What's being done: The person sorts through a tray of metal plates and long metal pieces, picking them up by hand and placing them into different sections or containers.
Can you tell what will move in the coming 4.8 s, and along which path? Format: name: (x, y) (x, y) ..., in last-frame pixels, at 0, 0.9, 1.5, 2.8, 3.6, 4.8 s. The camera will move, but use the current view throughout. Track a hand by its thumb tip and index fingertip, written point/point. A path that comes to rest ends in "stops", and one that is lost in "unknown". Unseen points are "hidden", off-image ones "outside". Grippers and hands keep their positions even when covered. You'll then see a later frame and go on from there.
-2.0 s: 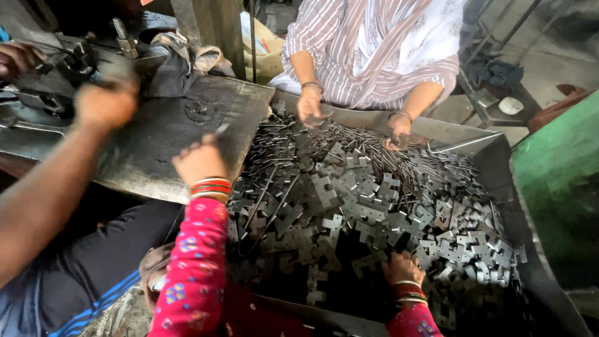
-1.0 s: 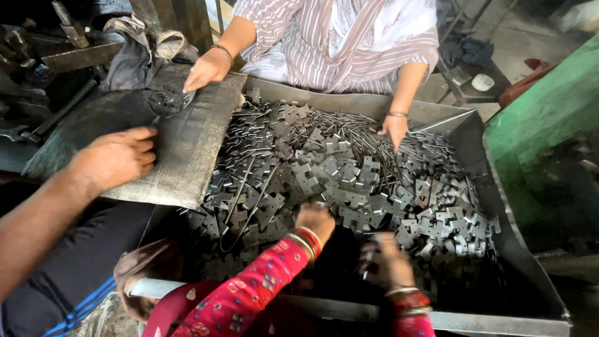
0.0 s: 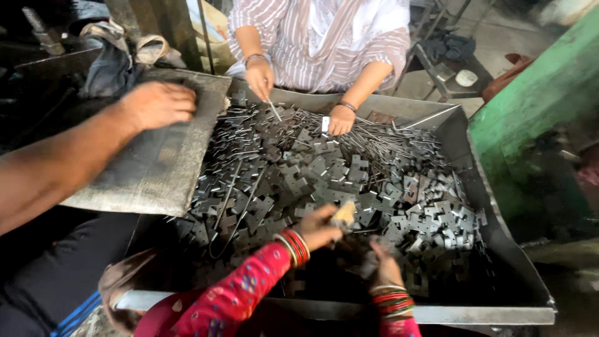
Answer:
notched metal hinge plate: (343, 215) (221, 183) (131, 159) (131, 159) hidden hidden
notched metal hinge plate: (360, 255) (234, 200) (145, 162) (145, 162) hidden hidden
notched metal hinge plate: hidden hidden hidden (337, 224) (111, 136) (104, 164)
left hand: (343, 234)/(344, 217) (178, 149)/(164, 143) (301, 216)/(300, 211) (340, 216)/(341, 212) (108, 150)/(105, 146) (313, 251)/(315, 240)
right hand: (372, 237)/(361, 235) (391, 252)/(400, 239) (398, 257)/(409, 244) (402, 252)/(393, 247) (378, 256)/(393, 244) (361, 268)/(362, 258)

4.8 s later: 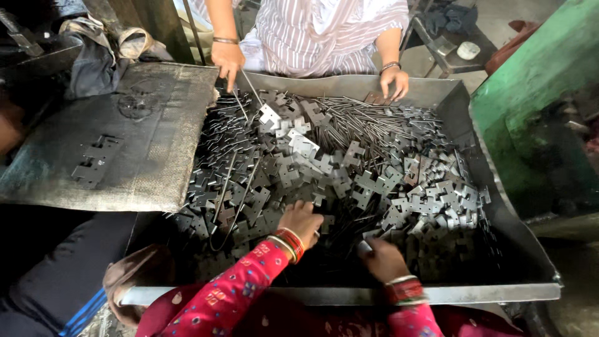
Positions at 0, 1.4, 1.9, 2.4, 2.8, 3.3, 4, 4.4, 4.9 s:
notched metal hinge plate: (365, 247) (156, 130) (119, 148) (119, 148) hidden hidden hidden hidden hidden
notched metal hinge plate: hidden hidden (364, 232) (423, 244) (408, 244) (392, 243) (164, 121) (124, 153) (124, 153)
notched metal hinge plate: hidden hidden hidden hidden (330, 201) (322, 194) (201, 170) (107, 150) (107, 150)
left hand: (313, 237)/(314, 226) (161, 147)/(162, 147) (298, 201)/(294, 196) (316, 230)/(318, 225) (326, 208)/(323, 198) (328, 193)/(326, 191) (170, 151)/(163, 138) (236, 175)/(234, 156) (300, 224)/(301, 221)
right hand: (362, 252)/(362, 242) (353, 232)/(372, 227) (371, 227)/(383, 233) (427, 243)/(420, 230) (351, 264)/(347, 248) (400, 229)/(393, 225) (362, 225)/(380, 226) (358, 226)/(372, 220) (363, 238)/(361, 227)

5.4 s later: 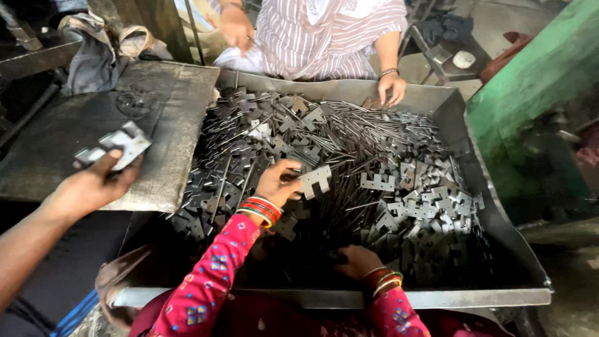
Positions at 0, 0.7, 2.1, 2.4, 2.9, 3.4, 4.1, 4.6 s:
notched metal hinge plate: (314, 182) (335, 214) (130, 160) (130, 160) (130, 160) (130, 160) hidden hidden
notched metal hinge plate: (375, 237) (383, 244) (143, 163) (143, 163) (143, 163) (143, 163) hidden hidden
notched metal hinge plate: hidden hidden (433, 221) (429, 251) (387, 249) hidden hidden (146, 164)
notched metal hinge plate: hidden hidden hidden (322, 226) (326, 179) hidden hidden (134, 161)
left hand: (299, 185)/(299, 170) (336, 215)/(335, 206) (305, 229)/(303, 224) (320, 212)/(312, 208) (314, 190)/(317, 173) (343, 252)/(340, 235) (202, 159)/(190, 148) (295, 228)/(292, 222)
right hand: (337, 267)/(340, 254) (388, 231)/(374, 227) (454, 252)/(447, 237) (416, 247)/(405, 236) (368, 254)/(370, 248) (360, 235)/(344, 236) (375, 256)/(386, 245) (442, 245)/(442, 229)

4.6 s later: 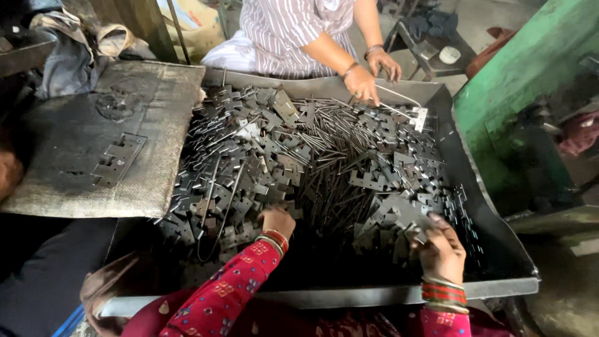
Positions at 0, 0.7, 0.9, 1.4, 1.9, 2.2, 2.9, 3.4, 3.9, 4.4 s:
notched metal hinge plate: hidden (308, 186) (305, 183) (208, 157) (91, 126) (76, 162) (76, 162) hidden hidden hidden
notched metal hinge plate: (408, 215) (364, 244) (406, 232) hidden hidden hidden (107, 153) (107, 153) (107, 153) hidden
notched metal hinge plate: hidden hidden hidden hidden hidden hidden hidden (296, 194) (292, 175) (311, 199)
left hand: (283, 221)/(280, 215) (294, 194)/(299, 177) (297, 191)/(304, 175) (334, 236)/(326, 223) (90, 147)/(84, 139) (161, 141)/(148, 132) (263, 227)/(260, 227) (285, 176)/(289, 180) (281, 182)/(284, 175) (315, 208)/(312, 199)
right hand: (428, 232)/(428, 217) (357, 250)/(361, 243) (393, 229)/(390, 230) (348, 223)/(342, 219) (347, 247)/(363, 225) (353, 236)/(364, 225) (356, 239)/(353, 231) (318, 262)/(319, 250) (311, 267)/(313, 255) (364, 227)/(346, 225)

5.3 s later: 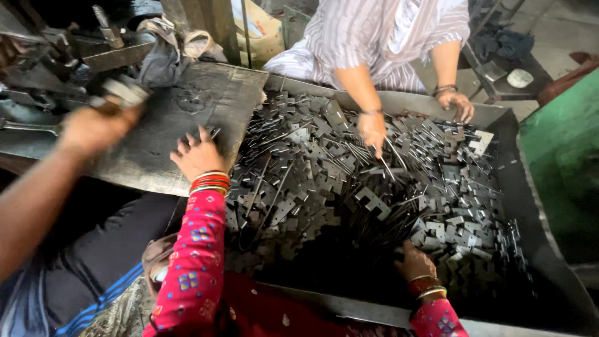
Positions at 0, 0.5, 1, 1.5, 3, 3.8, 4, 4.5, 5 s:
notched metal hinge plate: (212, 136) (199, 147) hidden hidden hidden hidden hidden hidden hidden
notched metal hinge plate: hidden (448, 250) (438, 257) (429, 263) (195, 151) hidden hidden hidden hidden
notched metal hinge plate: hidden hidden hidden (350, 188) (183, 148) hidden hidden hidden hidden
notched metal hinge plate: hidden hidden hidden hidden (448, 257) (367, 247) (351, 245) (336, 215) (319, 179)
left hand: (214, 140)/(201, 124) (323, 225)/(319, 223) (342, 209)/(339, 206) (341, 201)/(348, 184) (303, 207)/(302, 205) (318, 195)/(308, 175) (313, 169)/(302, 146) (374, 248)/(368, 228) (307, 180)/(309, 165)
right hand: (396, 260)/(406, 246) (449, 262)/(437, 246) (351, 274)/(353, 264) (425, 250)/(420, 246) (479, 259)/(474, 255) (320, 266)/(324, 263) (345, 254)/(347, 247) (396, 238)/(380, 232) (403, 254)/(415, 252)

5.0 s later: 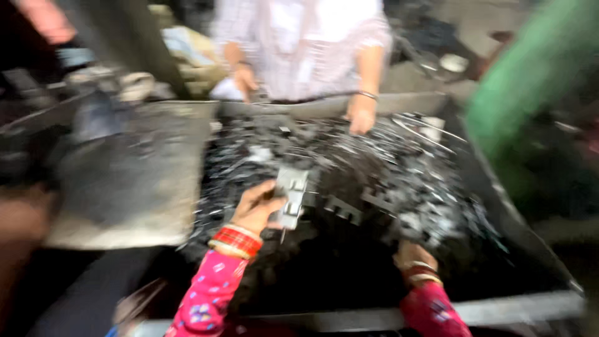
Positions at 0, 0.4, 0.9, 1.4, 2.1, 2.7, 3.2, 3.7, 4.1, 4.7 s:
notched metal hinge plate: (291, 198) (151, 182) (153, 187) (153, 187) (153, 187) (153, 187) (153, 187) (153, 187) hidden hidden
notched metal hinge plate: hidden hidden (414, 236) (344, 252) (387, 254) (307, 201) (315, 205) (167, 158) (144, 195) (144, 195)
notched metal hinge plate: hidden hidden hidden (311, 215) (330, 217) (303, 197) (314, 205) (210, 198) (133, 194) (133, 194)
thin metal pin: hidden hidden hidden hidden hidden hidden (401, 266) (377, 260) (384, 248) (379, 249)
left hand: (278, 201)/(278, 186) (160, 188)/(146, 169) (283, 224)/(284, 228) (311, 210)/(311, 211) (330, 215)/(332, 212) (302, 213)/(303, 201) (307, 221)/(305, 206) (163, 184)/(160, 173) (233, 176)/(223, 168) (287, 241)/(282, 239)
right hand: (391, 253)/(402, 248) (397, 257)/(407, 247) (432, 247)/(429, 236) (335, 261)/(337, 257) (387, 245)/(376, 242) (400, 266)/(410, 256) (418, 250)/(414, 245) (400, 241)/(386, 245) (378, 251)/(386, 250) (404, 252)/(397, 242)

